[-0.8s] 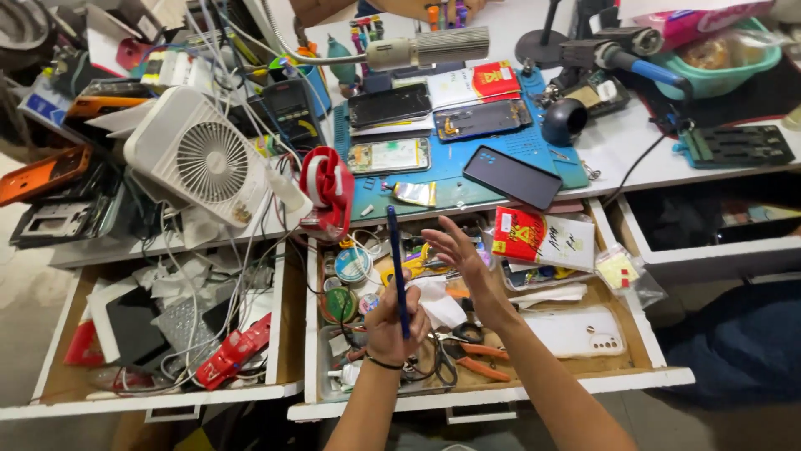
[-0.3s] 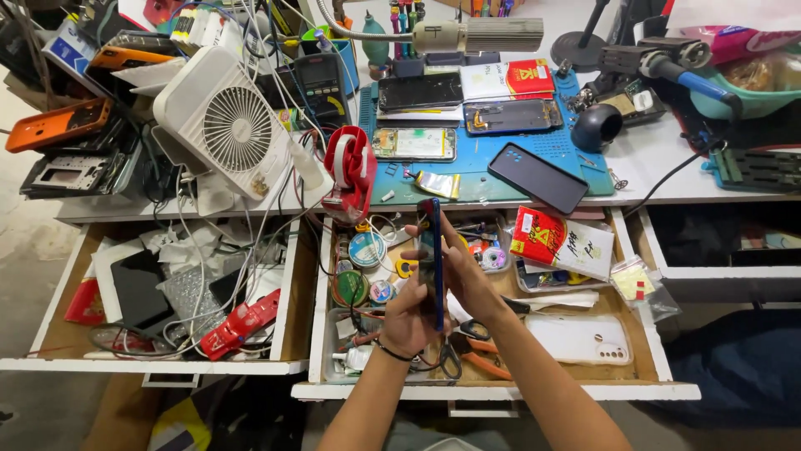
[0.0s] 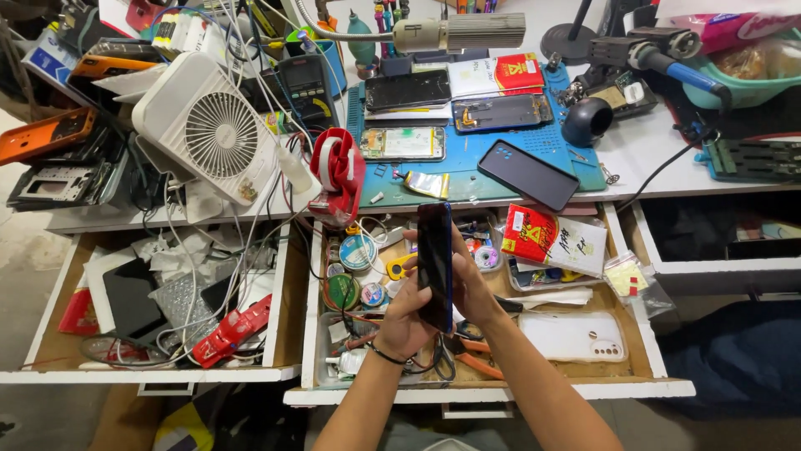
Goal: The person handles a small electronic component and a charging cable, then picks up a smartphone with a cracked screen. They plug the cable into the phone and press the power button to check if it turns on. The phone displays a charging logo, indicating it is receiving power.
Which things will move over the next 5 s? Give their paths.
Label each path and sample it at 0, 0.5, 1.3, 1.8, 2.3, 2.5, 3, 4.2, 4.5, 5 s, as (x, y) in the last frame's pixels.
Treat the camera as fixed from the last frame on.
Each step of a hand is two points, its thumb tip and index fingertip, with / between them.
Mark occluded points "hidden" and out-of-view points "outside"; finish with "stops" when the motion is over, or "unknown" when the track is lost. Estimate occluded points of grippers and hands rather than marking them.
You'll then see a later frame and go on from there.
left hand: (430, 287)/(440, 266) (438, 296)/(440, 263) (442, 293)/(434, 267) (442, 296)/(441, 269) (441, 294)/(439, 266) (441, 294)/(434, 268) (441, 291)/(441, 267) (441, 287)/(441, 265) (449, 285)/(435, 259) (383, 248)/(366, 207)
right hand: (459, 258)/(437, 212) (466, 261)/(436, 217) (464, 258)/(433, 219) (465, 256)/(431, 220) (464, 257)/(429, 219) (464, 257)/(429, 220) (464, 257)/(430, 219) (494, 252)/(425, 223) (477, 231)/(416, 232) (476, 236)/(414, 250)

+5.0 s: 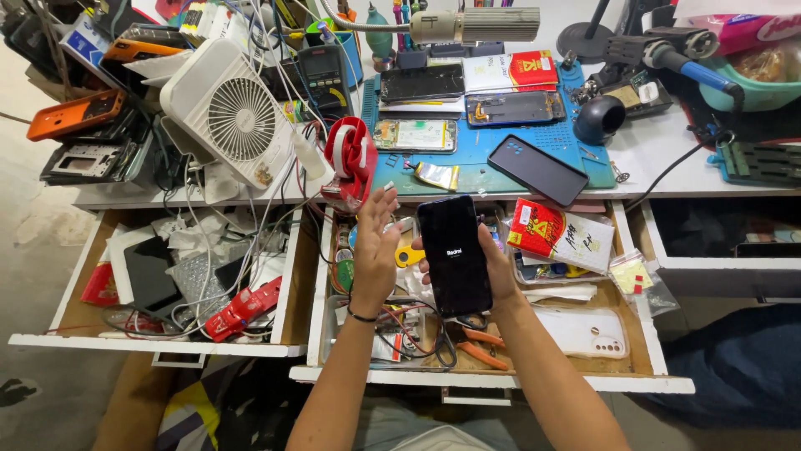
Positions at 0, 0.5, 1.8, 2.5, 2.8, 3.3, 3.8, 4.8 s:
blue smartphone with cracked black screen: (454, 256) (498, 222) (501, 222) (500, 225) (495, 226) (449, 249) (505, 244) (537, 238)
left hand: (395, 228)/(380, 188) (437, 248)/(440, 235) (460, 265)/(460, 258) (381, 264)/(389, 260) (385, 270)/(383, 270) (474, 306)/(413, 223) (485, 289)/(479, 209) (517, 273)/(534, 200)
right hand: (485, 220)/(425, 231) (538, 207)/(492, 186) (540, 213)/(498, 188) (540, 213)/(497, 187) (542, 213)/(485, 188) (471, 245)/(448, 213) (580, 248)/(593, 213) (582, 303)/(562, 277)

